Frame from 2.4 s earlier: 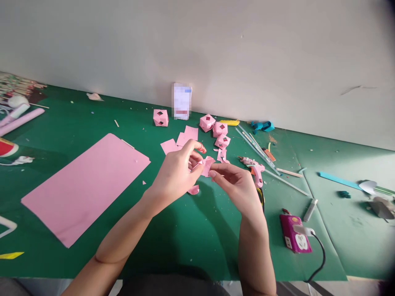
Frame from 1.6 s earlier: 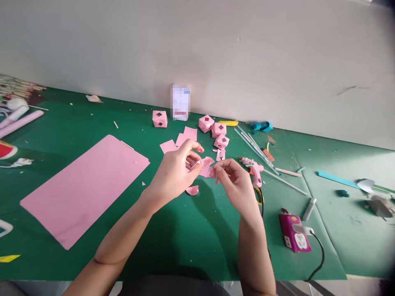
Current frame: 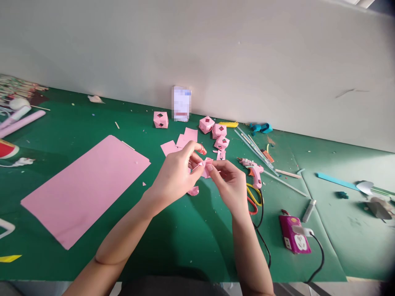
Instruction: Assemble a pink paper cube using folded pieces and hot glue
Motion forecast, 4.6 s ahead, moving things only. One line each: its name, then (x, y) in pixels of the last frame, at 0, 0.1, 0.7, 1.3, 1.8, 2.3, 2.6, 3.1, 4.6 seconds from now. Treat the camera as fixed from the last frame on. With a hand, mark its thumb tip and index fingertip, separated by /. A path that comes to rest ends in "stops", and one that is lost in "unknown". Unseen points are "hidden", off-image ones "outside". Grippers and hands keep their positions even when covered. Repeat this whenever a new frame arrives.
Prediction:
left hand: (204, 163)/(203, 156) (204, 163)/(203, 156) (202, 162)/(202, 154) (204, 167)/(205, 156) (203, 165)/(205, 154) (203, 162)/(203, 153) (207, 162)/(208, 153) (211, 165)/(212, 157) (210, 164)/(209, 151)
right hand: (208, 165)/(205, 165) (207, 165)/(205, 164) (229, 161)/(220, 173) (208, 167)/(206, 169) (206, 172)/(206, 169) (216, 168)/(215, 165) (210, 165)/(209, 165) (215, 164)/(215, 169) (216, 164)/(213, 169)

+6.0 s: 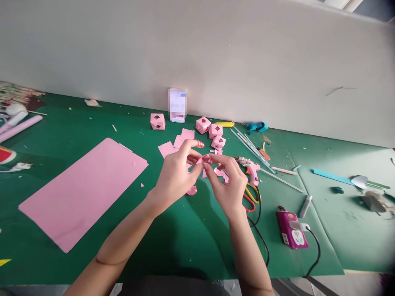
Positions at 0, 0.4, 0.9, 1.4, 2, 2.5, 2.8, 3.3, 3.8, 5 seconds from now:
folded pink paper piece: (207, 160) (206, 164) (206, 164) (205, 164) (206, 165) (205, 162) (201, 157) (193, 150) stops
pink hot glue gun: (251, 167) (251, 167) (251, 167) (251, 167) (251, 167) (251, 167) (251, 167) (258, 153) (232, 153) (234, 154)
left hand: (202, 161)/(203, 148) (202, 159)/(201, 147) (202, 161)/(200, 149) (202, 162)/(201, 151) (205, 162)/(202, 149) (201, 159)/(201, 149) (197, 155)/(198, 147) (189, 150)/(189, 141) stops
right hand: (208, 163)/(208, 158) (214, 160)/(208, 161) (210, 160)/(208, 165) (207, 165)/(209, 172) (210, 166)/(211, 174) (221, 162)/(223, 164) (247, 171)/(256, 174) (248, 162)/(260, 160) (226, 162)/(243, 165) (227, 163)/(245, 166)

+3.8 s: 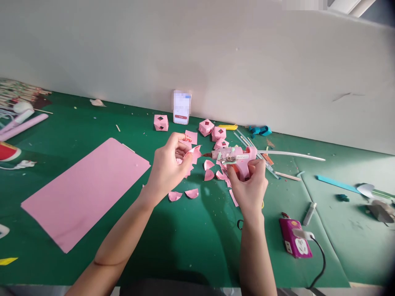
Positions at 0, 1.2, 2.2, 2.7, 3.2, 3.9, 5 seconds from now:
folded pink paper piece: (194, 154) (195, 156) (196, 155) (195, 154) (197, 158) (201, 161) (198, 156)
pink hot glue gun: (236, 158) (239, 158) (235, 159) (232, 161) (236, 159) (245, 158) (237, 161)
left hand: (190, 153)/(190, 143) (192, 154)/(191, 145) (193, 154)/(191, 144) (190, 153)/(187, 142) (195, 156)/(192, 146) (195, 160)/(196, 149) (195, 155)/(191, 145)

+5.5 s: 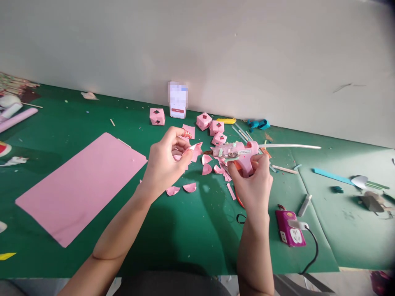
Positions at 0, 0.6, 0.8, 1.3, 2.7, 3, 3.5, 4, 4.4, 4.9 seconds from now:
folded pink paper piece: (196, 151) (199, 154) (200, 156) (203, 158) (211, 165) (211, 168) (208, 165) (208, 164) (212, 162) (206, 157)
pink hot glue gun: (239, 153) (243, 152) (249, 151) (251, 164) stops
left hand: (193, 148)/(188, 138) (194, 154)/(194, 143) (195, 155)/(195, 143) (200, 156)/(199, 146) (209, 165)/(210, 155) (210, 167)/(210, 154) (207, 163)/(205, 148) (205, 161)/(204, 144) (212, 163)/(211, 149) (202, 156)/(201, 142)
right hand: (232, 164)/(250, 165) (233, 163)/(251, 164) (238, 159)/(255, 161) (249, 164)/(256, 166) (209, 168)/(214, 175) (211, 167)/(217, 177) (210, 165)/(211, 171) (209, 163)/(206, 168) (212, 163)/(213, 171) (221, 157)/(215, 164)

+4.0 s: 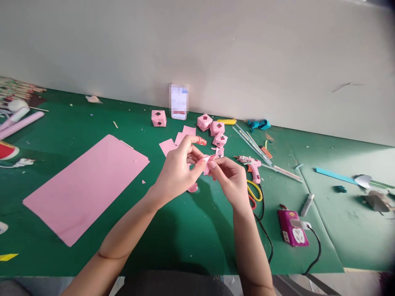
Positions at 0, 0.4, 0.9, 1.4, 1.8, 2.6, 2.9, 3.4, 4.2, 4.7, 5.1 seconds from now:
folded pink paper piece: (209, 163) (212, 161) (206, 157) (209, 159) (215, 160) (212, 161) (208, 157) (209, 156) (205, 160) (205, 161) (199, 156)
left hand: (205, 160)/(204, 144) (212, 162)/(211, 149) (202, 155)/(201, 142) (206, 158)/(206, 144) (215, 165)/(213, 148) (208, 159)/(209, 145) (205, 155)/(207, 145) (206, 155)/(205, 144) (202, 156)/(204, 147) (203, 157)/(205, 147) (196, 152)/(199, 143)
right hand: (209, 162)/(207, 167) (212, 162)/(213, 170) (221, 156)/(215, 163) (211, 161)/(210, 162) (217, 158)/(216, 162) (209, 159)/(207, 169) (207, 161)/(201, 175) (209, 161)/(197, 176) (208, 162)/(204, 166) (209, 162)/(203, 168) (249, 156)/(247, 160)

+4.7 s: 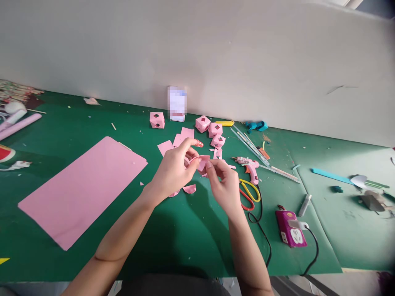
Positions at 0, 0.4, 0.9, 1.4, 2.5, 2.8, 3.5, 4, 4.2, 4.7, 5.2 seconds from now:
folded pink paper piece: (202, 163) (197, 158) (194, 155) (190, 152) (189, 150) (189, 150) (189, 148) (189, 151) (190, 151) (193, 153) (194, 154)
pink hot glue gun: (249, 165) (249, 165) (249, 165) (239, 149) (224, 151) (230, 149) (220, 153) (223, 152) (224, 151) (235, 150) (229, 152)
left hand: (201, 159)/(203, 148) (194, 154)/(197, 145) (190, 152)/(194, 143) (186, 150)/(188, 141) (185, 149)/(187, 139) (184, 149)/(186, 139) (184, 147)/(184, 137) (185, 149)/(186, 140) (185, 150)/(187, 140) (188, 152)/(190, 142) (189, 152)/(192, 142)
right hand: (206, 163)/(201, 169) (247, 157)/(244, 161) (244, 168)/(255, 170) (235, 158)/(248, 161) (223, 161)/(238, 162) (227, 160)/(242, 162) (220, 165)/(233, 165) (223, 163)/(237, 165) (223, 162)/(238, 165) (231, 161)/(247, 165) (228, 164)/(244, 164)

